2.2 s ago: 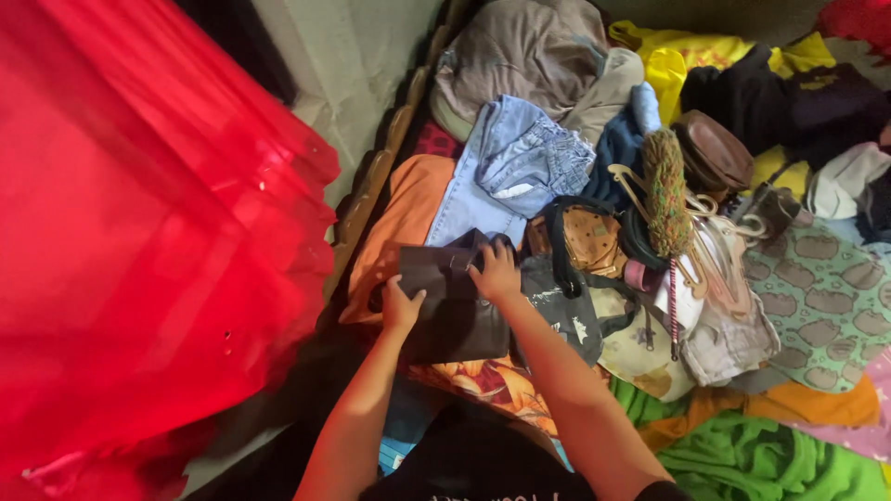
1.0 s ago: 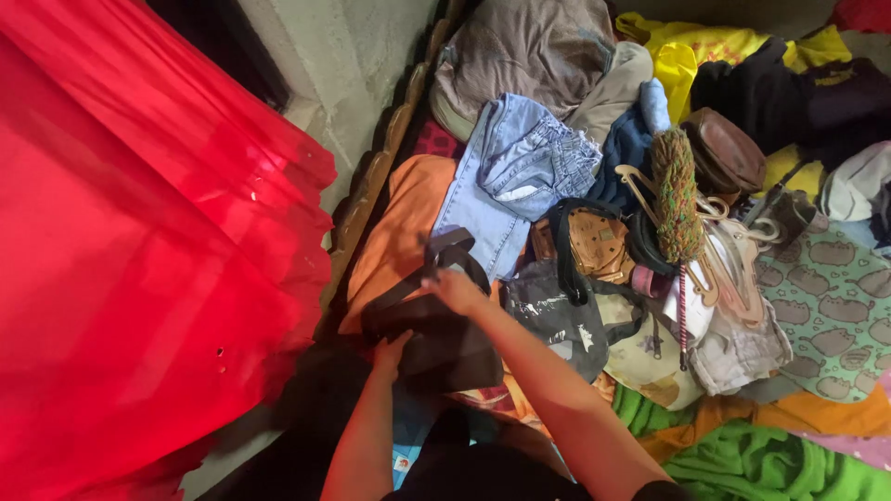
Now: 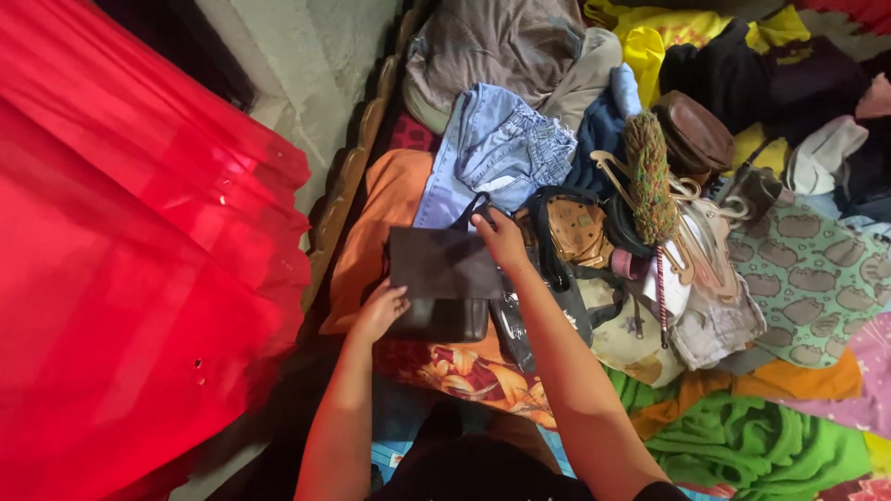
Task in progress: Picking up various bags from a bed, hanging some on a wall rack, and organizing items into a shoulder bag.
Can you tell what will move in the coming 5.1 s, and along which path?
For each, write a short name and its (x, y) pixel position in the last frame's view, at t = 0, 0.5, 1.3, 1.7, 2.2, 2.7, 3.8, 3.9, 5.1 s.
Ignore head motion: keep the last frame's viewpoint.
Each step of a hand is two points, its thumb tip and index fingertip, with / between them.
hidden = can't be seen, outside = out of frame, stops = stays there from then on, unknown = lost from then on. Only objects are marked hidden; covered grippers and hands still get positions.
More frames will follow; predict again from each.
dark brown leather shoulder bag: (440, 281) (438, 302) (428, 322) (421, 329) (427, 340) (415, 385) outside outside hidden
left hand: (401, 287)/(402, 281) (416, 261)/(397, 244) (287, 67)/(308, 84) (373, 109)/(347, 76) (292, 171)/(317, 184) (218, 272)/(235, 280) outside outside unknown
right hand: (474, 217)/(482, 224) (456, 214)/(461, 209) (508, 160)/(520, 147) (516, 131)/(530, 131) (518, 152)/(517, 126) (389, 202)/(376, 218) outside outside unknown

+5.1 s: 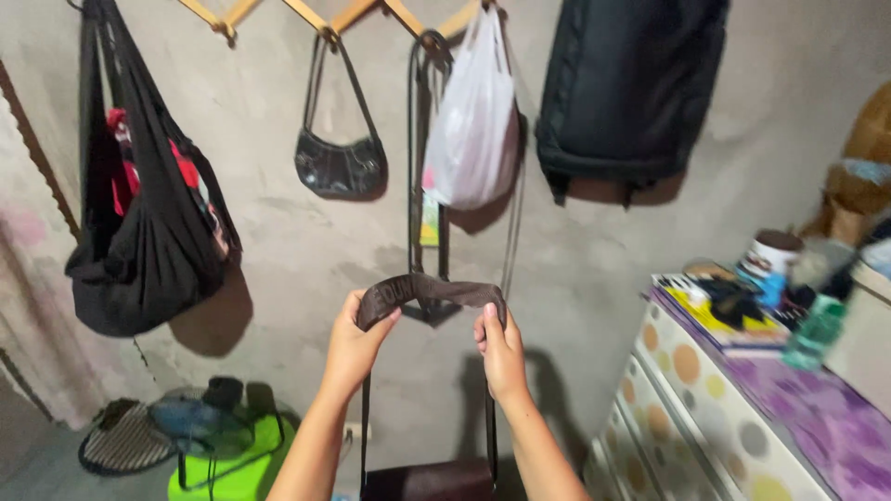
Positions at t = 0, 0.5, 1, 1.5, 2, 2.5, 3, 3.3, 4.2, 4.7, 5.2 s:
dark brown leather shoulder bag: (429, 483) (410, 216) (402, 77) (397, 264) (446, 201) (453, 198) (449, 175) (442, 179) (443, 192) (398, 249) (396, 248)
left hand: (398, 314)/(384, 302) (357, 211)/(364, 216) (367, 94)/(370, 111) (377, 56)/(386, 77) (395, 70)/(390, 65) (392, 41)/(389, 39) (401, 24)/(394, 20) (400, 39)/(397, 32) (412, 73)/(404, 37) (380, 110)/(388, 80) (385, 173)/(381, 154)
right hand: (492, 307)/(480, 325) (438, 226)/(430, 236) (418, 119)/(411, 133) (434, 76)/(431, 83) (433, 82)/(444, 81) (440, 65)/(445, 58) (444, 35)/(448, 34) (424, 49)/(436, 34) (436, 53)/(434, 20) (423, 82)/(425, 45) (411, 131)/(413, 87)

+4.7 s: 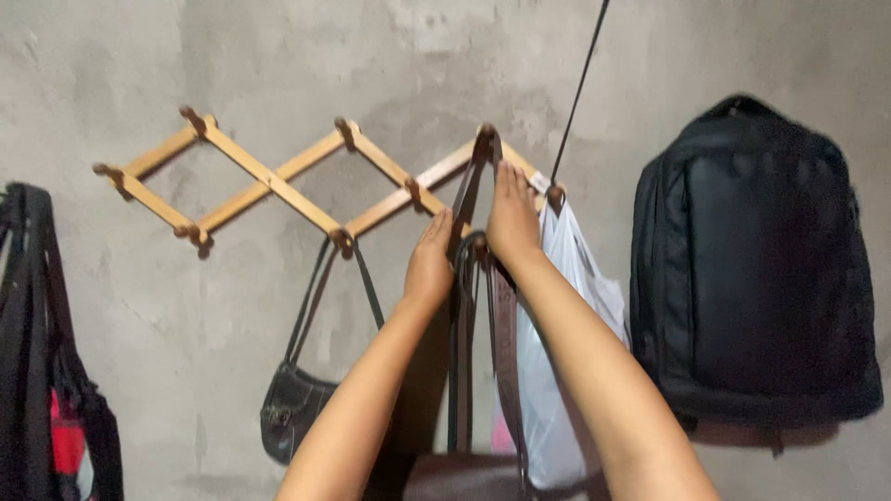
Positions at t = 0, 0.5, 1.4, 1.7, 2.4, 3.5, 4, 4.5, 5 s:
dark brown leather shoulder bag: (452, 479) (453, 482) (441, 476) (480, 480) (510, 451) (547, 412) (547, 412) hidden hidden
white plastic bag: (568, 355) (568, 355) (615, 302) (564, 300) (564, 300) (564, 300) (564, 300) hidden hidden
left hand: (435, 254)/(448, 210) (453, 351)/(445, 318) (502, 402)/(500, 379) (534, 390)/(519, 362) outside outside outside unknown
right hand: (499, 211)/(506, 160) (482, 281)/(485, 218) (542, 333)/(530, 293) (491, 358)/(488, 345) (540, 498)/(518, 453) outside outside unknown

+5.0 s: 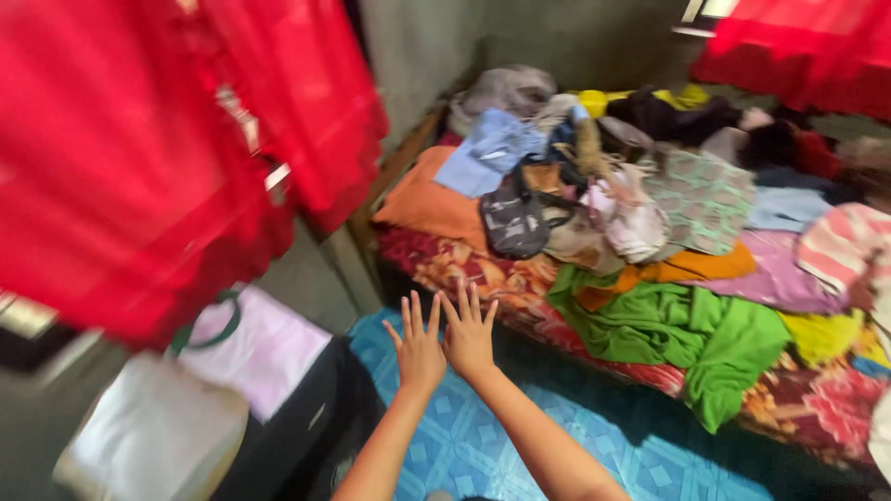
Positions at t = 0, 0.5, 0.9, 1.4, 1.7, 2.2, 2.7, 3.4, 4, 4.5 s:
dark gray pouch bag with white marks: (514, 223) (514, 223) (514, 223) (511, 199) (509, 206) (512, 222) (513, 193) (509, 175) (522, 161) (493, 196)
multicolored feather duster: (590, 146) (590, 146) (590, 146) (590, 146) (590, 146) (590, 146) (590, 146) (620, 38) (629, 35) (574, 73)
left hand: (436, 338)/(436, 295) (495, 239)/(505, 203) (518, 187)/(521, 153) (508, 159)/(510, 132) (506, 144)/(507, 122) (506, 138)/(485, 130) (508, 113)/(503, 116) (511, 123)/(502, 111) (522, 93)/(521, 89) (488, 130)/(486, 121)
right hand: (451, 328)/(442, 290) (508, 242)/(513, 206) (524, 182)/(531, 151) (534, 154)/(539, 132) (538, 146)/(543, 129) (551, 146)/(566, 132) (557, 75)/(556, 72) (602, 93)/(617, 71) (613, 91)/(617, 89) (579, 103)/(573, 116)

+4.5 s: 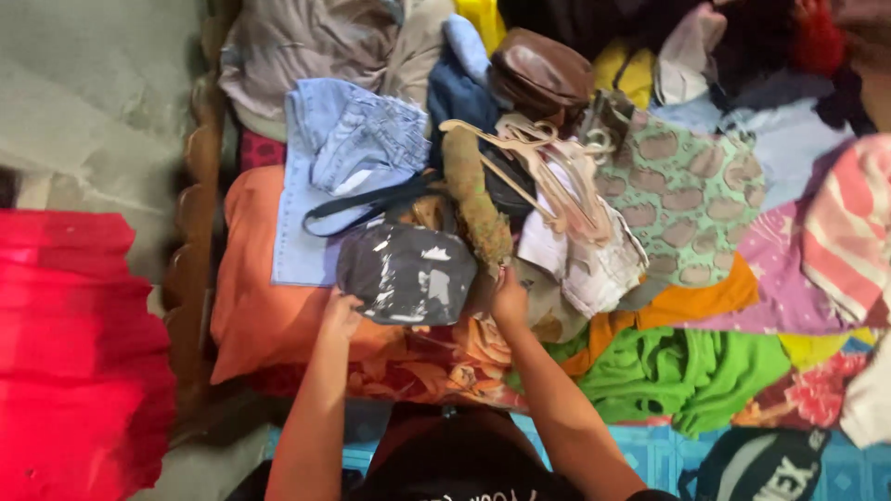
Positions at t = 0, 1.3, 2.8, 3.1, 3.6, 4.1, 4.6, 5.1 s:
dark gray pouch bag with white marks: (405, 273) (416, 271) (400, 281) (384, 267) (373, 233) (368, 241) (381, 241) (386, 234)
multicolored feather duster: (475, 198) (371, 252) (373, 283) (415, 244) (447, 202) (402, 243) (408, 276) (350, 255)
left hand: (360, 302)/(353, 273) (362, 305)/(351, 275) (368, 304)/(355, 310) (372, 296)/(363, 300) (322, 242)/(318, 242) (352, 269)/(347, 266) (354, 266)/(343, 268) (361, 264)/(358, 258)
right hand: (494, 272)/(487, 281) (417, 314)/(419, 310) (423, 345)/(424, 340) (439, 324)/(440, 319) (453, 303)/(456, 299) (423, 319)/(427, 300) (444, 335)/(446, 320) (413, 302)/(417, 299)

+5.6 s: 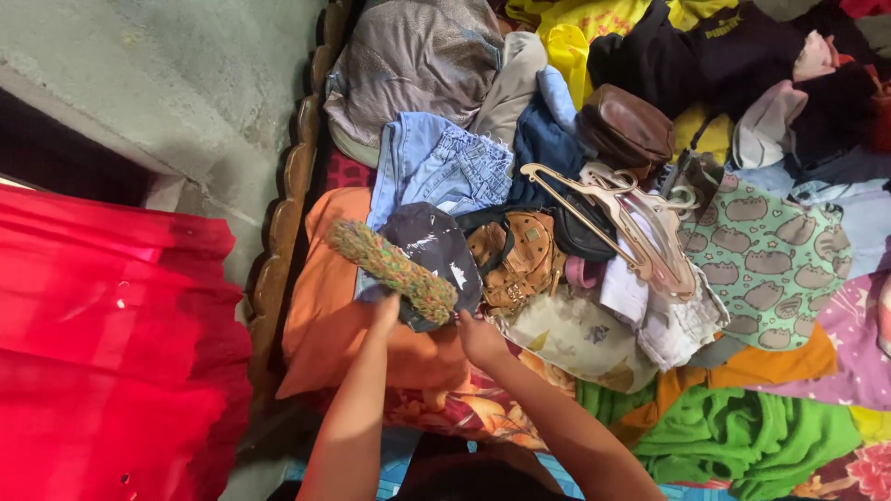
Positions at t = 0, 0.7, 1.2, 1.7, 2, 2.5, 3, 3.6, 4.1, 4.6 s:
dark gray pouch bag with white marks: (429, 262) (431, 281) (415, 285) (399, 278) (390, 254) (400, 244) (396, 248) (394, 248) (408, 276) (397, 282)
multicolored feather duster: (394, 270) (384, 211) (435, 221) (425, 235) (448, 238) (388, 276) (383, 288) (404, 256) (451, 188) (409, 154)
left hand: (400, 288)/(400, 292) (391, 268)/(389, 258) (385, 273)/(391, 257) (397, 304)/(385, 297) (382, 284)/(390, 281) (382, 281)/(397, 290) (381, 290)/(395, 287) (379, 288)/(392, 287) (399, 313)/(410, 321) (421, 275)/(412, 274)
right hand: (460, 325)/(463, 320) (426, 284)/(429, 274) (461, 292)/(464, 292) (456, 302)/(459, 302) (465, 317)/(469, 317) (445, 342)/(447, 334) (451, 342)/(456, 335) (471, 320)/(471, 316) (456, 274)/(458, 280) (448, 263)/(457, 264)

